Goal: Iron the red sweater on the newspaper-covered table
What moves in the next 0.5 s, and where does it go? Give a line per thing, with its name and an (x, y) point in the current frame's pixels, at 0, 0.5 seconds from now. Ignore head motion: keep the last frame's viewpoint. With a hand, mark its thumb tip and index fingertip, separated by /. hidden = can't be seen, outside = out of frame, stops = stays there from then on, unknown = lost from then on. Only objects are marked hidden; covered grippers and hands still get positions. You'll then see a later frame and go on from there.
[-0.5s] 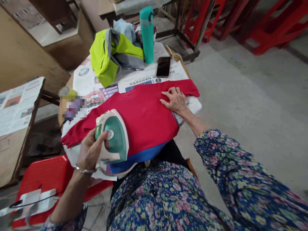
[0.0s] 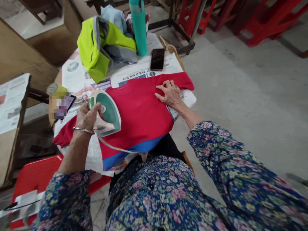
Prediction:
green and white iron: (104, 112) (108, 144)
left hand: (102, 104)/(98, 108) (109, 140)/(102, 143)

